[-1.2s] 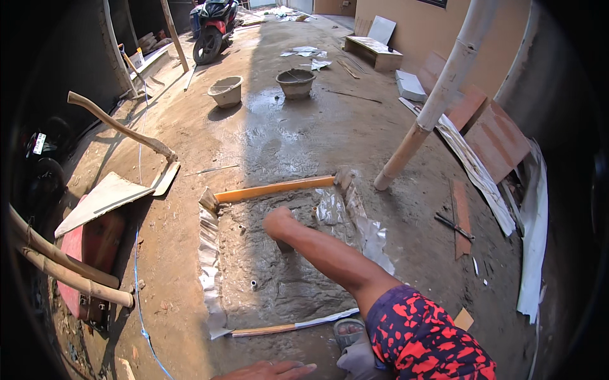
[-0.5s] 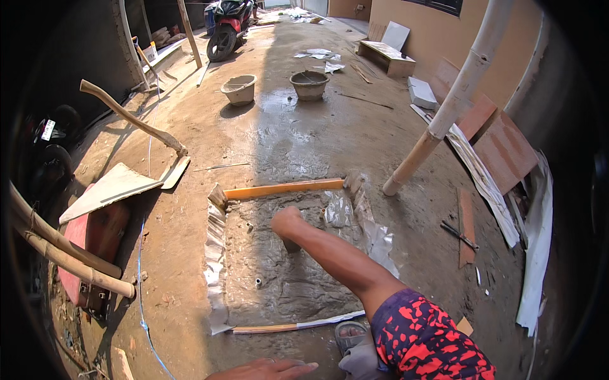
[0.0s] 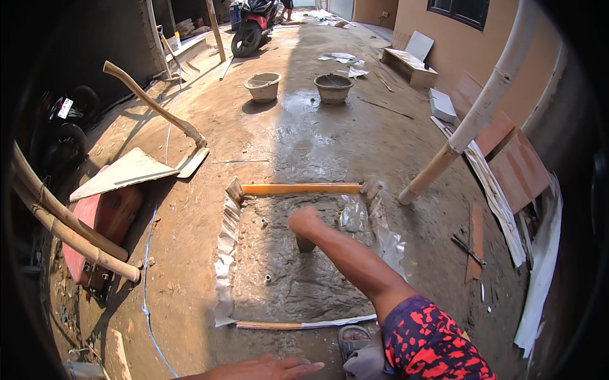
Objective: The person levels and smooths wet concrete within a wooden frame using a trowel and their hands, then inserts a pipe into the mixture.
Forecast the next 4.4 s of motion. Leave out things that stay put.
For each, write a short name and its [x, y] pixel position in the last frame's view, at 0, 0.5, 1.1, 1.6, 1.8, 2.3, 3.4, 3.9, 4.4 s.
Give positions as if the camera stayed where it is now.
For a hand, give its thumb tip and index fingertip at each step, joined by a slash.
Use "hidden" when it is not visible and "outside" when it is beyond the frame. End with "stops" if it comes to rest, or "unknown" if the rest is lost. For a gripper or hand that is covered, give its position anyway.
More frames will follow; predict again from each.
right hand: [300, 230]/[299, 227] [302, 228]/[301, 226] [304, 227]/[303, 226] [303, 232]/[302, 227] [301, 233]/[299, 228] [302, 231]/[302, 228] [306, 229]/[304, 226] [307, 227]/[307, 227] [296, 217]/[296, 218]

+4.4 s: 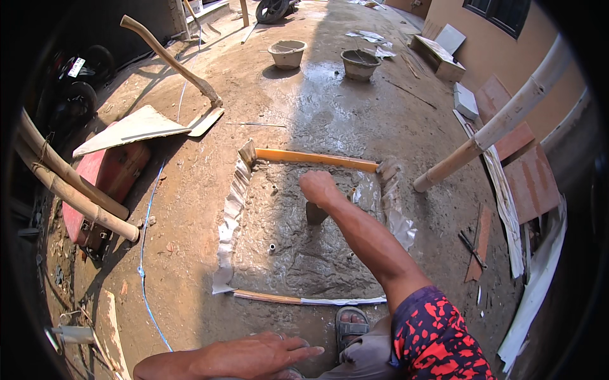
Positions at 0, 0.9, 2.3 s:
left hand: outside/[324, 348] outside/[323, 348] [302, 367]/[333, 351]

